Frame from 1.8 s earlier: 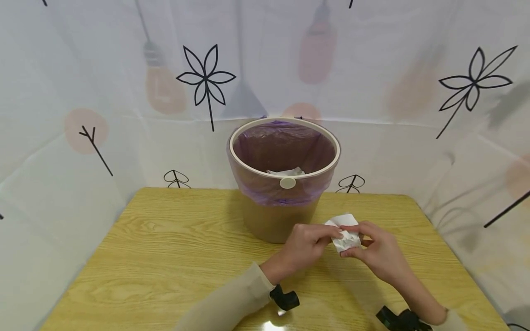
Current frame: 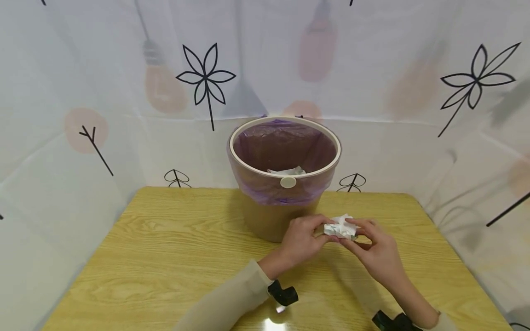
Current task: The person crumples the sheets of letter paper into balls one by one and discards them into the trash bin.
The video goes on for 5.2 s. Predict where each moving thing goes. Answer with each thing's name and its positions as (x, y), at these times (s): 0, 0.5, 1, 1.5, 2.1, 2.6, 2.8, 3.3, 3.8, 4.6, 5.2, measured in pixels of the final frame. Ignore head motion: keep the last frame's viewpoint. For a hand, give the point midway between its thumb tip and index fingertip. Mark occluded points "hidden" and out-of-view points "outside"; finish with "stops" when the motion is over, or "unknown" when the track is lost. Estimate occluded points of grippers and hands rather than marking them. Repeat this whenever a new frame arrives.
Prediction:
crumpled white letter paper: (341, 229) (342, 236) (342, 239) (343, 240) (345, 239) (340, 241) (339, 243) (336, 242) (340, 247) (341, 240) (341, 235)
left hand: (345, 234) (345, 238) (348, 236) (348, 236) (347, 238) (349, 240) (350, 245) (349, 246) (348, 243) (347, 241) (344, 235)
right hand: (351, 232) (349, 240) (347, 243) (350, 237) (352, 236) (359, 241) (359, 239) (359, 238) (358, 242) (361, 236) (354, 233)

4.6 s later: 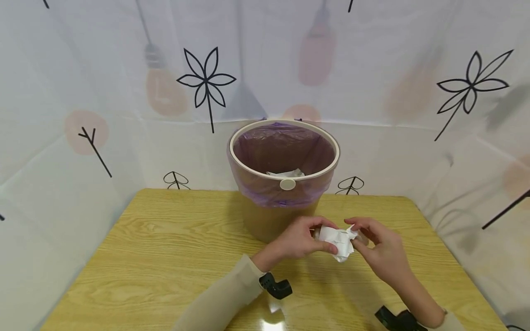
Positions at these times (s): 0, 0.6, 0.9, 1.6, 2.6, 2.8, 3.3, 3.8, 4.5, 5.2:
crumpled white letter paper: (340, 242) (339, 237) (339, 235) (338, 237) (346, 230) (349, 226) (347, 228) (340, 231) (331, 228) (335, 238)
left hand: (346, 243) (343, 237) (342, 235) (342, 240) (343, 226) (347, 227) (353, 229) (352, 229) (346, 229) (346, 243)
right hand: (360, 237) (353, 235) (347, 239) (350, 241) (362, 234) (366, 234) (361, 235) (356, 237) (349, 234) (348, 243)

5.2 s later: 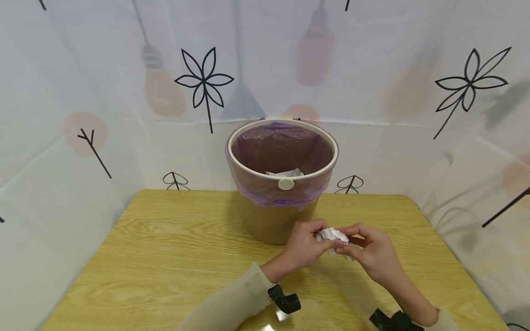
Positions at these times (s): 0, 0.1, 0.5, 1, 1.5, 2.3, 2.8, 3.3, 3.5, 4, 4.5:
left hand: (345, 242) (344, 242) (341, 243) (341, 236) (343, 240) (342, 240) (342, 234) (340, 231) (342, 235) (344, 240) (341, 233)

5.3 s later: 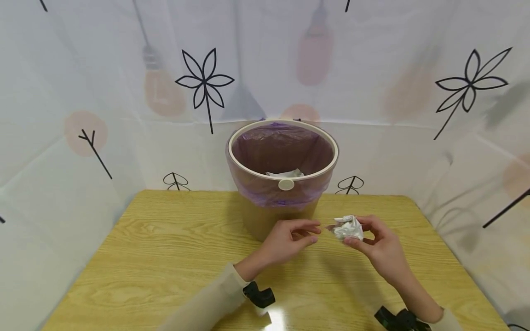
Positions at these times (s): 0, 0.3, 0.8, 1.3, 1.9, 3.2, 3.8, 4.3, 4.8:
crumpled white letter paper: (349, 229) (355, 226) (361, 223) (360, 223) (360, 222) (368, 163) (358, 139) (331, 142) (316, 152)
left hand: (327, 233) (306, 234) (248, 208) (227, 165) (239, 151) stops
right hand: (356, 231) (362, 228) (369, 224) (369, 223) (371, 221) (383, 160) (372, 130) (340, 132) (319, 143)

